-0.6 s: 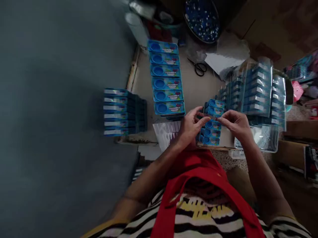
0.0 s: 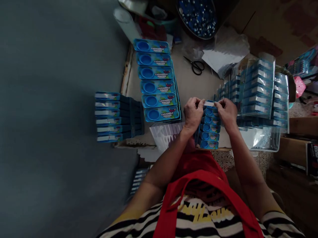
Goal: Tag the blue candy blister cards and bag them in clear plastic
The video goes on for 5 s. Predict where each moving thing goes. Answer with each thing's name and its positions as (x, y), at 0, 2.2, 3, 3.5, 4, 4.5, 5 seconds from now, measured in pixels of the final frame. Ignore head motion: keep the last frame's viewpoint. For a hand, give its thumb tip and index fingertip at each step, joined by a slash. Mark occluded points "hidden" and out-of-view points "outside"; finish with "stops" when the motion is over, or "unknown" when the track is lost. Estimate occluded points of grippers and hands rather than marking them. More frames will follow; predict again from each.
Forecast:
holographic sticker sheet: (165, 136) (158, 152) (151, 164) (147, 180) (156, 165) (168, 147) (168, 146)
left hand: (202, 100)/(201, 106) (143, 156)/(142, 152) (137, 165)/(138, 163) (138, 166)/(141, 160) (129, 161)/(130, 157) (149, 144)/(150, 136) (146, 141)/(146, 136)
right hand: (216, 102)/(217, 106) (180, 140)/(180, 138) (172, 150)/(174, 147) (142, 162)/(145, 162) (178, 138)/(182, 139) (158, 144)/(152, 139) (157, 149)/(151, 143)

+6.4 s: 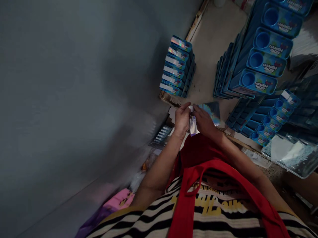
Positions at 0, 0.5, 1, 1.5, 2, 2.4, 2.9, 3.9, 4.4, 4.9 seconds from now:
holographic sticker strip: hidden hidden hidden hidden hidden hidden hidden hidden (200, 116) (216, 126)
right hand: (198, 120)/(190, 114) (197, 122)/(190, 116) (199, 126)/(190, 118) (199, 129)/(190, 119) (198, 124)/(193, 118) (197, 127)/(191, 114) (199, 127)/(193, 119) (201, 118)/(197, 112) (204, 116)/(205, 117) (217, 129)/(219, 131)

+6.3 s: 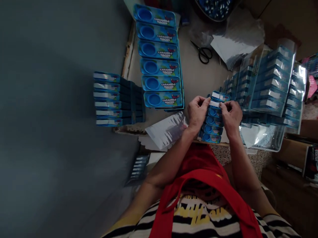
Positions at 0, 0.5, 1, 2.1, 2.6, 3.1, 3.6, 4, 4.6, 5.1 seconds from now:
holographic sticker sheet: (167, 130) (167, 130) (164, 130) (160, 143) (163, 143) (164, 130) (161, 131) stops
holographic sticker strip: hidden hidden hidden (143, 135) (144, 135) (155, 133) (161, 131) (166, 139) (203, 127) (211, 118)
left hand: (209, 98)/(207, 104) (211, 98)/(206, 101) (160, 135)/(156, 133) (148, 134)/(152, 133) (147, 134)/(152, 135) (144, 130)/(143, 130) (161, 131)/(160, 121) (162, 129)/(163, 130) (198, 122)/(196, 122) (203, 114)/(201, 113)
right hand: (222, 103)/(222, 107) (222, 103)/(231, 103) (200, 142)/(200, 131) (149, 128)/(147, 129) (152, 126)/(150, 127) (164, 130)/(165, 130) (175, 134)/(177, 134) (178, 138)/(181, 138) (212, 126)/(212, 128) (217, 118)/(218, 123)

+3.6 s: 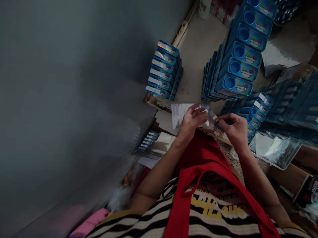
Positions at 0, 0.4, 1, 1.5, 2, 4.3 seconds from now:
holographic sticker sheet: (186, 116) (186, 116) (186, 116) (186, 116) (186, 116) (192, 122)
holographic sticker strip: (211, 114) (219, 122) (256, 122) (260, 117) (253, 111) (254, 112)
left hand: (207, 114)/(201, 106) (216, 113)/(209, 114) (250, 116)/(244, 116) (250, 111)/(247, 110) (248, 106)/(244, 106) (177, 114)/(179, 109)
right hand: (220, 121)/(218, 122) (225, 125)/(224, 126) (259, 124)/(253, 126) (262, 119)/(256, 124) (254, 113)/(254, 118) (189, 127)/(187, 125)

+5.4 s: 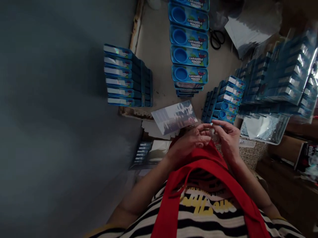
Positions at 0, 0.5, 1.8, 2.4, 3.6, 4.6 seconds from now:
holographic sticker strip: (212, 127) (209, 130) (196, 125) (183, 115) (212, 135) (223, 119)
left hand: (213, 136)/(213, 130) (205, 124)/(206, 122) (194, 116)/(191, 119) (184, 109)/(182, 112) (212, 136)/(211, 138) (220, 118)/(212, 118)
right hand: (213, 123)/(211, 120) (210, 127)/(213, 122) (202, 135)/(199, 135) (204, 143)/(199, 147) (214, 136)/(214, 135) (230, 119)/(231, 123)

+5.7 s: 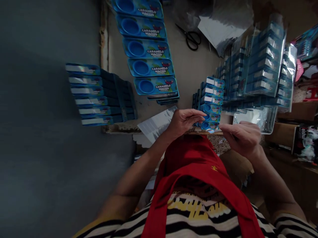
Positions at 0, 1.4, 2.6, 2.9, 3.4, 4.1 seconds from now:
holographic sticker strip: (205, 117) (209, 120) (208, 110) stops
holographic sticker strip: (212, 131) hidden (218, 120) (219, 117) (208, 125) (204, 117)
left hand: (205, 118)/(205, 116) (204, 114)/(203, 119) (202, 104)/(194, 109) (199, 116)/(195, 114) (204, 124)/(197, 128) (199, 114)/(194, 118)
right hand: (222, 128)/(217, 128) (214, 120)/(216, 126) (212, 107)/(219, 112) (220, 99)/(227, 109) (213, 123)/(221, 115) (208, 114)/(220, 113)

